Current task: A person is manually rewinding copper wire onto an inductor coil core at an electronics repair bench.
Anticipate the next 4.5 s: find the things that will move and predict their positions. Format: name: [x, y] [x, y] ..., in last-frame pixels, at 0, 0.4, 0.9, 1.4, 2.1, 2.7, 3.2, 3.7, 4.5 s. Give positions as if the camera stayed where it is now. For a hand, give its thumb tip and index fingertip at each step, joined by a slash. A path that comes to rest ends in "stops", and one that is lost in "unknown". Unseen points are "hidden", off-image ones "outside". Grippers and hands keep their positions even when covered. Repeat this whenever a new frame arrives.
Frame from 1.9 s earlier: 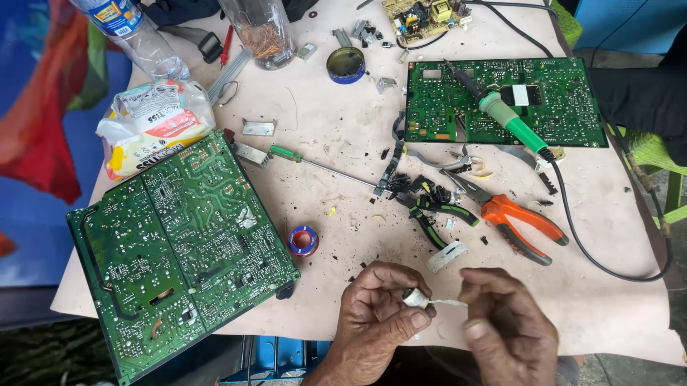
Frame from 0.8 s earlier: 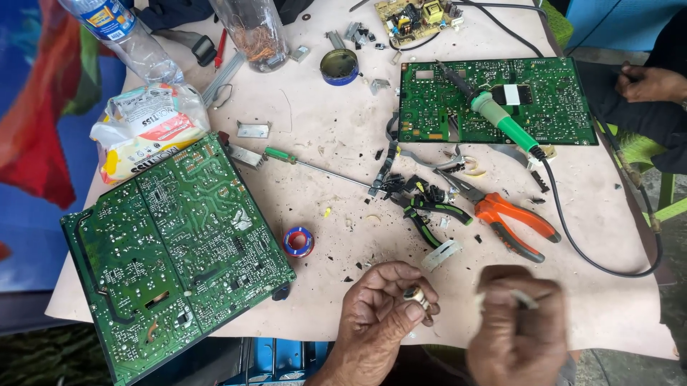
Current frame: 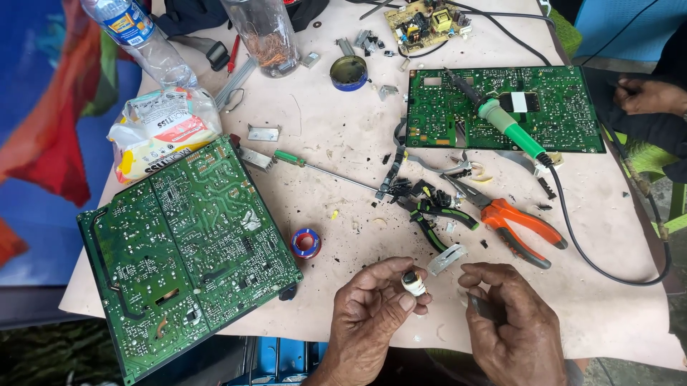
small inductor coil with white tape: [413, 283] [408, 285] [404, 290] [410, 289] [409, 297] [407, 301] [413, 307] [410, 307] [408, 303]
dark utility knife blade: [485, 309] [462, 312] [442, 316] [438, 309] [427, 312] [427, 313] [439, 311] [435, 321] [464, 337]
left hand: [410, 298]/[410, 265] [410, 302]/[399, 274] [405, 305]/[392, 285] [409, 312]/[411, 275] [396, 301]/[416, 281] [419, 316]/[420, 285] [419, 316]/[422, 288] [414, 318]/[423, 291] [413, 313]/[423, 288]
right hand: [480, 308]/[469, 276] [453, 319]/[458, 273] [442, 329]/[440, 290] [436, 324]/[433, 287] [435, 328]/[430, 291] [434, 326]/[425, 293] [448, 322]/[432, 292] [441, 339]/[427, 299] [429, 339]/[440, 303]

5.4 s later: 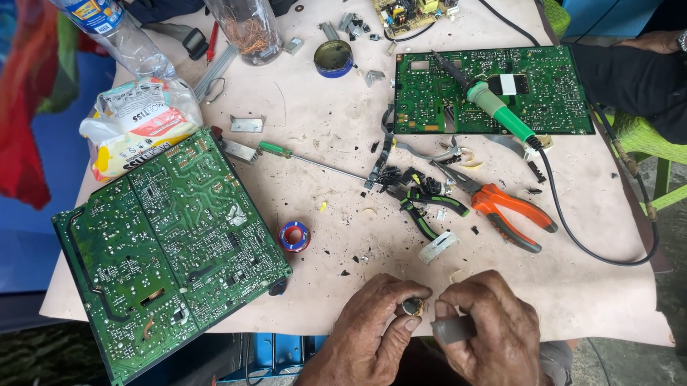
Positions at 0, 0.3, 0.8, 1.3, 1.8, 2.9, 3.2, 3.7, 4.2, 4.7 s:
small inductor coil with white tape: [412, 308] [406, 302] [397, 296] [396, 282] [385, 281] [364, 280] [371, 276] [378, 271] [373, 277] [371, 274]
dark utility knife blade: [453, 329] [464, 331] [480, 305] [495, 315] [526, 306] [438, 275] stops
thin copper wire strand: hidden hidden hidden hidden hidden [383, 287] [401, 281] [415, 279] [421, 276] [427, 276]
left hand: [415, 314]/[428, 292] [425, 319]/[424, 295] [388, 306]/[412, 294] [399, 290]/[413, 275] [395, 285]/[393, 263] [374, 293]/[357, 265] [363, 285]/[371, 258] [364, 272]/[381, 251] [360, 274]/[379, 256] [373, 280]/[378, 259]
right hand: [439, 307]/[447, 303] [440, 309]/[446, 316] [467, 282]/[467, 288] [489, 282]/[487, 298] [530, 287]/[517, 293] [401, 293]/[390, 282] [420, 279]/[418, 277] [447, 277]/[447, 274] [465, 276]/[467, 271] [488, 268]/[489, 275]

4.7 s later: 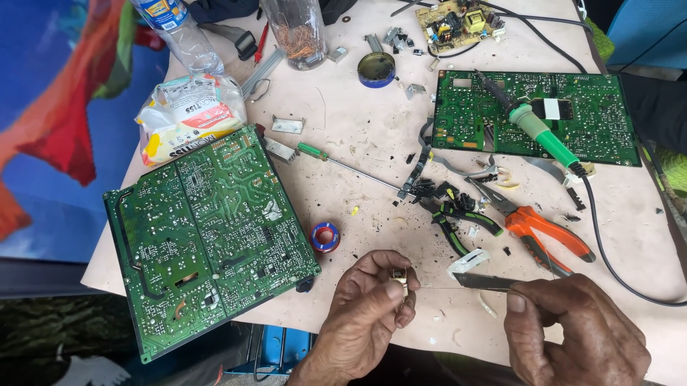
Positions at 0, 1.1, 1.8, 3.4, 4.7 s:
small inductor coil with white tape: [398, 281] [398, 282] [385, 276] [404, 301] [398, 309]
thin copper wire strand: [456, 288] [508, 281] [522, 275] [445, 303] [599, 272]
left hand: [400, 287]/[405, 267] [392, 278]/[403, 256] [401, 277]/[402, 270] [403, 288]/[409, 264] [393, 303]/[415, 276]
right hand: [522, 287]/[522, 294] [601, 282]/[600, 281] [620, 295]/[629, 270] [476, 302]/[481, 301] [614, 324]/[592, 309]

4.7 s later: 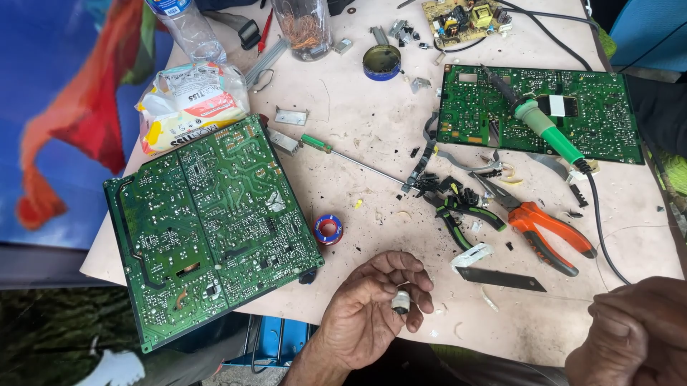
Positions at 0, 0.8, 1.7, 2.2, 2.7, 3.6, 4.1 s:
thin copper wire strand: [601, 268] [526, 277] [483, 312] [459, 331] [456, 329] [441, 313] [434, 306]
left hand: [395, 297]/[418, 270] [432, 296]/[445, 296] [432, 340]/[446, 347] [413, 349]/[423, 364] [450, 339]/[459, 336] [439, 324]/[444, 327] [424, 317]/[424, 301]
right hand: [614, 320]/[591, 305] [571, 264]/[560, 261] [481, 301]/[475, 288] [469, 314]/[468, 303] [489, 338]/[481, 309] [455, 337]/[433, 306] [444, 311]/[435, 310]

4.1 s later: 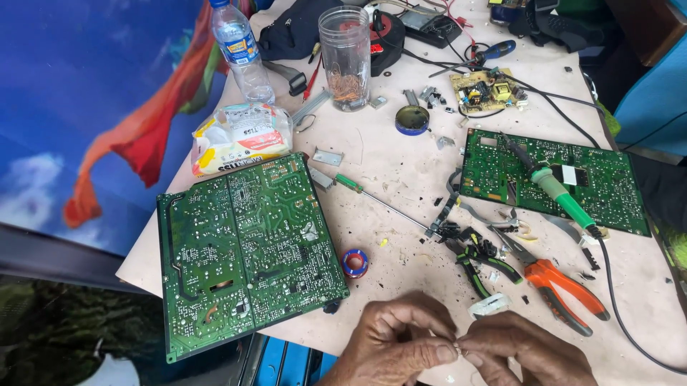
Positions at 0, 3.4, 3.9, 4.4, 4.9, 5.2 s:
small inductor coil with white tape: hidden hidden hidden hidden [412, 276] [447, 297]
thin copper wire strand: [458, 345] hidden outside hidden hidden hidden
left hand: [451, 353]/[450, 338] [400, 287]/[410, 273] unknown
right hand: [466, 352]/[458, 350] [416, 159]/[415, 157] outside [338, 49]/[321, 33] [501, 308]/[491, 286] [507, 335]/[510, 312]

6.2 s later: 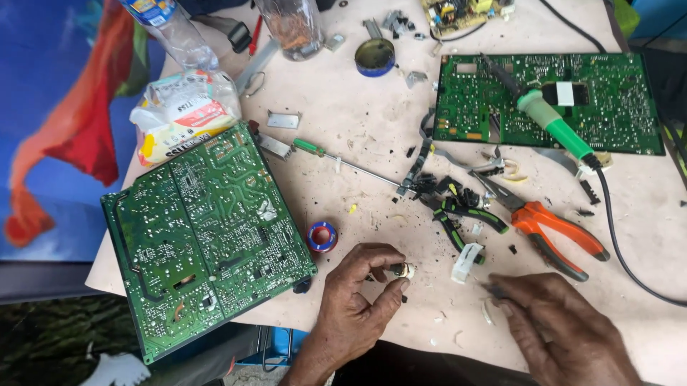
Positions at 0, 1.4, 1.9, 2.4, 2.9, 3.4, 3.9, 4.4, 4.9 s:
small inductor coil with white tape: [401, 270] [404, 283] [405, 279] [411, 289] [424, 293] [432, 298] [434, 304] [430, 310] [435, 317]
dark utility knife blade: [496, 291] [416, 286] [415, 283] [422, 289] [450, 305] [442, 313] [443, 315] [441, 320] [444, 324]
left hand: [405, 279]/[403, 261] [405, 292]/[404, 271] [407, 291]/[404, 265] [412, 299]/[411, 273] [428, 303]/[418, 275] [433, 311]/[429, 290] [435, 313]/[430, 297] [431, 315]/[428, 304] [439, 324]/[432, 314]
right hand: [507, 310]/[490, 279] [442, 280]/[426, 281] [429, 278]/[421, 278] [439, 294]/[431, 283] [446, 320]/[453, 279] [441, 330]/[446, 286] [440, 329]/[446, 293] [437, 335]/[443, 296] [443, 336]/[443, 300]

